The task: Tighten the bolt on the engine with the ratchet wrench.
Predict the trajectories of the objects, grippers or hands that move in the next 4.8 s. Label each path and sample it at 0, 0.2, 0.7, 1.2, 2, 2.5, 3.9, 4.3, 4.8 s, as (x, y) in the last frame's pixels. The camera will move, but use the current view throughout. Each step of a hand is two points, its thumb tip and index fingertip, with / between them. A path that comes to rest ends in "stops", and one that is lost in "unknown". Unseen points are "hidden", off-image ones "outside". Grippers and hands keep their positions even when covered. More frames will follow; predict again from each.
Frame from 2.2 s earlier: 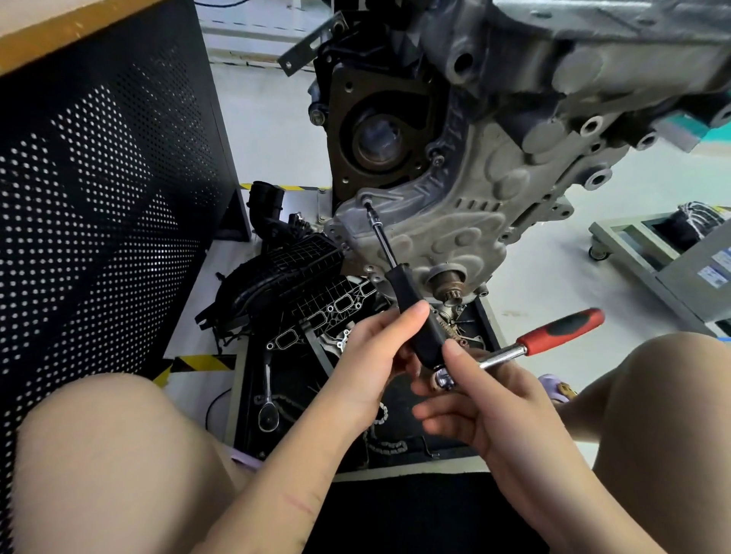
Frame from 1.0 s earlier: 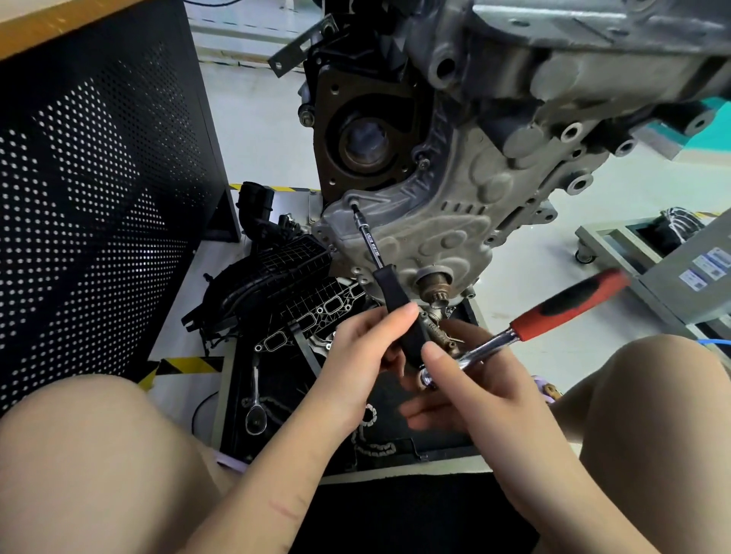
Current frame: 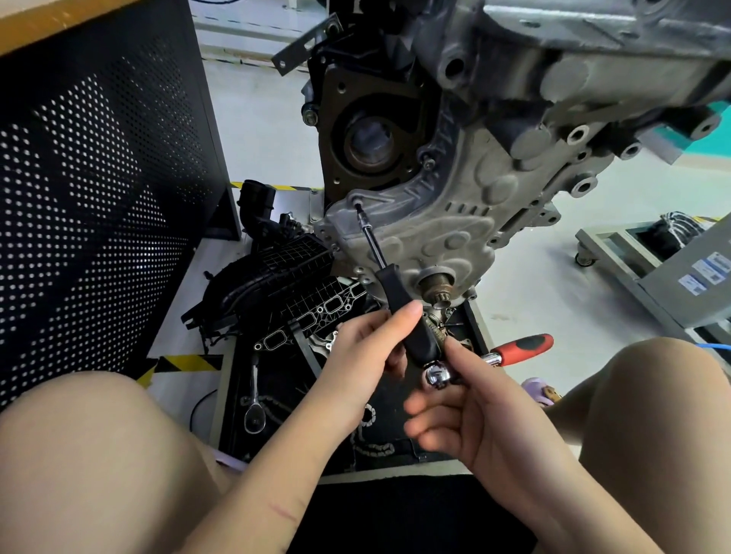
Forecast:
red-handled ratchet wrench: (496, 358) (510, 346) (514, 331) (486, 362) (518, 336) (483, 366) (518, 331) (523, 328) (518, 336)
left hand: (428, 309)/(417, 344) (420, 311)/(413, 343) (431, 313)/(419, 349) (450, 316)/(438, 357) (436, 316)/(429, 361) (429, 324)/(436, 348) (435, 318)/(424, 349) (435, 310)/(437, 331) (421, 310)/(414, 340)
right hand: (441, 349)/(410, 400) (431, 348)/(422, 376) (410, 353)/(424, 365) (440, 344)/(414, 386) (427, 346)/(426, 376) (438, 345)/(412, 393) (417, 344)/(420, 351) (433, 342)/(421, 365) (440, 337)/(424, 364)

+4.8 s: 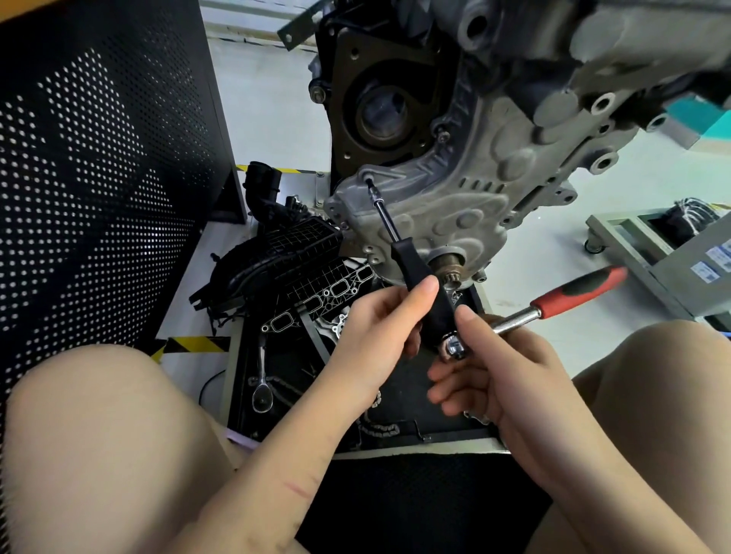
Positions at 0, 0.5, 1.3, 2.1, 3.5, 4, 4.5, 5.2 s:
red-handled ratchet wrench: (536, 311) (539, 301) (531, 314) (492, 343) (527, 307) (502, 336) (522, 301) (509, 330)
left hand: (434, 285)/(426, 317) (449, 283)/(436, 324) (447, 292)/(447, 316) (432, 280)/(441, 320) (436, 288)/(432, 321) (438, 288)/(445, 319) (441, 287)/(428, 326) (435, 283)/(436, 324)
right hand: (455, 311)/(437, 340) (438, 315)/(435, 332) (437, 318)/(427, 354) (449, 319)/(422, 365) (423, 326)/(426, 337) (461, 313)/(433, 362) (421, 331)/(431, 336) (447, 318)/(425, 367)

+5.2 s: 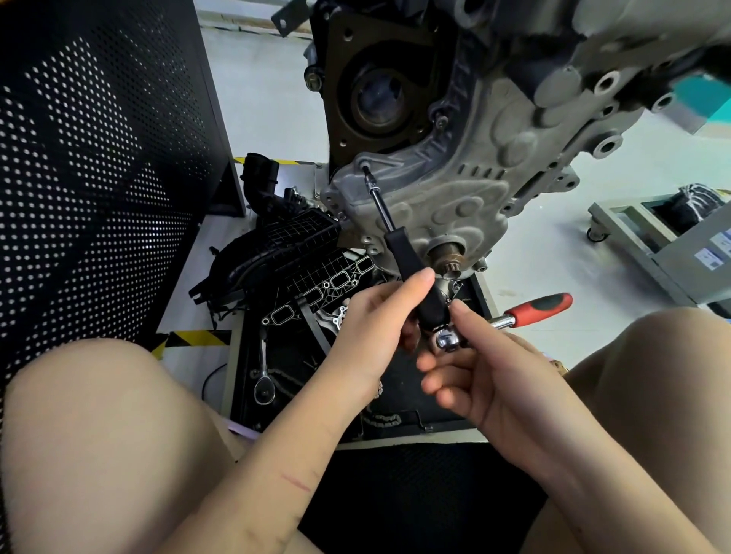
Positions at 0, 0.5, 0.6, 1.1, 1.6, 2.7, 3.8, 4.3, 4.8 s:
red-handled ratchet wrench: (508, 319) (529, 293) (533, 296) (494, 331) (523, 307) (528, 298) (531, 292) (527, 311) (523, 318)
left hand: (433, 272)/(435, 314) (435, 268)/(420, 330) (439, 264)/(418, 327) (436, 271)/(450, 300) (437, 271)/(438, 309) (434, 266)/(427, 313) (431, 272)/(432, 308) (434, 269)/(456, 304) (439, 273)/(439, 307)
right hand: (446, 307)/(423, 357) (422, 315)/(428, 330) (427, 314)/(426, 334) (447, 307)/(424, 351) (419, 318)/(417, 344) (423, 313)/(421, 335) (420, 313)/(421, 321) (458, 288)/(424, 334) (496, 278)/(432, 331)

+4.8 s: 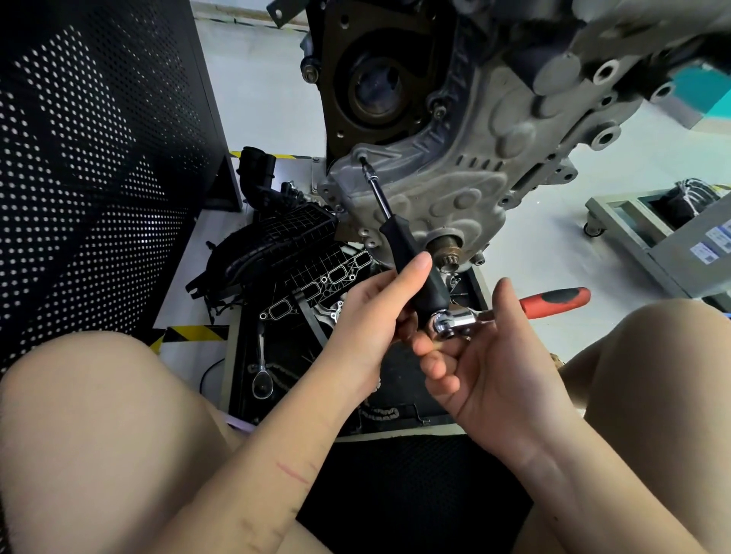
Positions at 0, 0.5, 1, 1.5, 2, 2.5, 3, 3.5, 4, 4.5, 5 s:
red-handled ratchet wrench: (521, 308) (500, 329) (491, 326) (484, 339) (478, 348) (476, 348) (433, 336) (428, 341) (447, 355) (515, 344) (635, 336)
black-handled socket driver: (403, 241) (397, 238) (397, 243) (388, 238) (389, 243) (387, 238) (387, 239) (388, 246) (404, 259) (421, 252) (480, 227)
left hand: (437, 263)/(437, 298) (436, 260)/(427, 292) (440, 258)/(430, 292) (425, 247)/(418, 305) (431, 251)/(422, 305) (430, 244)/(420, 302) (429, 248)/(418, 303) (428, 258)/(416, 305) (442, 280)/(435, 313) (453, 280)/(456, 315) (513, 274)/(531, 303)
right hand: (493, 270)/(430, 321) (466, 278)/(418, 319) (436, 292)/(422, 325) (432, 287)/(405, 320) (425, 294)/(397, 323) (416, 300)/(395, 322) (422, 297)/(401, 320) (410, 316)/(400, 335) (406, 334)/(412, 364) (456, 314)/(417, 359) (498, 308)/(465, 325)

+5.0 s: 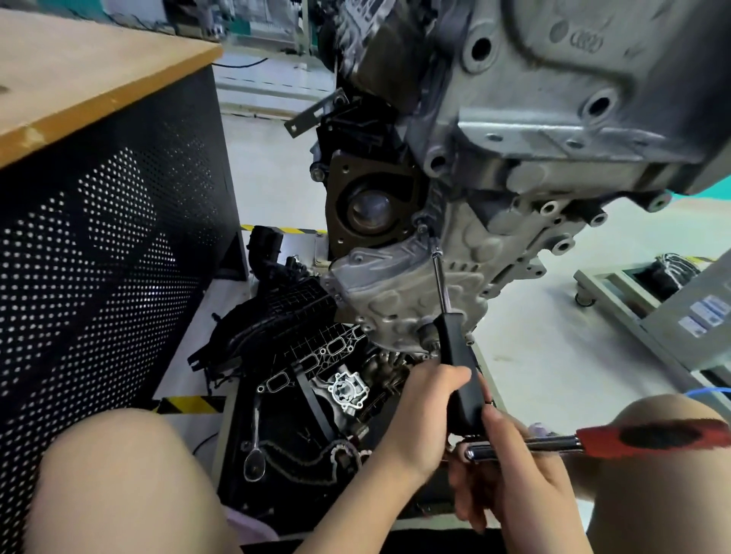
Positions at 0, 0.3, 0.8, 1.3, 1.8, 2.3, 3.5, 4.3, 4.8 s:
red-handled ratchet wrench: (585, 442) (605, 417) (605, 400) (597, 394) (598, 374) (600, 382) (589, 385) (599, 375) (619, 365)
black-handled socket driver: (452, 337) (460, 330) (467, 320) (466, 319) (475, 311) (465, 318) (470, 316) stops
left hand: (480, 381)/(499, 405) (489, 370)/(501, 387) (493, 360)/(508, 387) (491, 356)/(506, 382) (519, 343)/(522, 364) (514, 347)/(495, 378) (500, 355)/(505, 381) (511, 347)/(494, 385) (509, 351)/(469, 383)
right hand: (472, 407)/(442, 425) (488, 395)/(466, 430) (490, 383)/(473, 416) (485, 378)/(472, 410) (528, 374)/(480, 435) (492, 373)/(480, 402) (519, 373)/(479, 423) (530, 363)/(512, 425) (513, 350)/(504, 401)

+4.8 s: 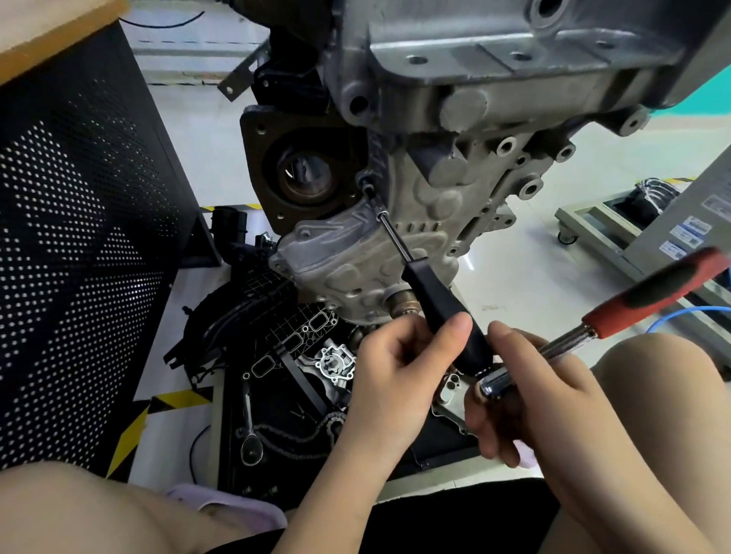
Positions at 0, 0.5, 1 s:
red-handled ratchet wrench: (592, 327) (555, 347) (574, 337)
left hand: (468, 325)/(433, 359) (461, 322)/(461, 361) (446, 311)/(456, 354)
right hand: (475, 321)/(466, 382) (494, 330)/(468, 404) (493, 336)/(435, 364)

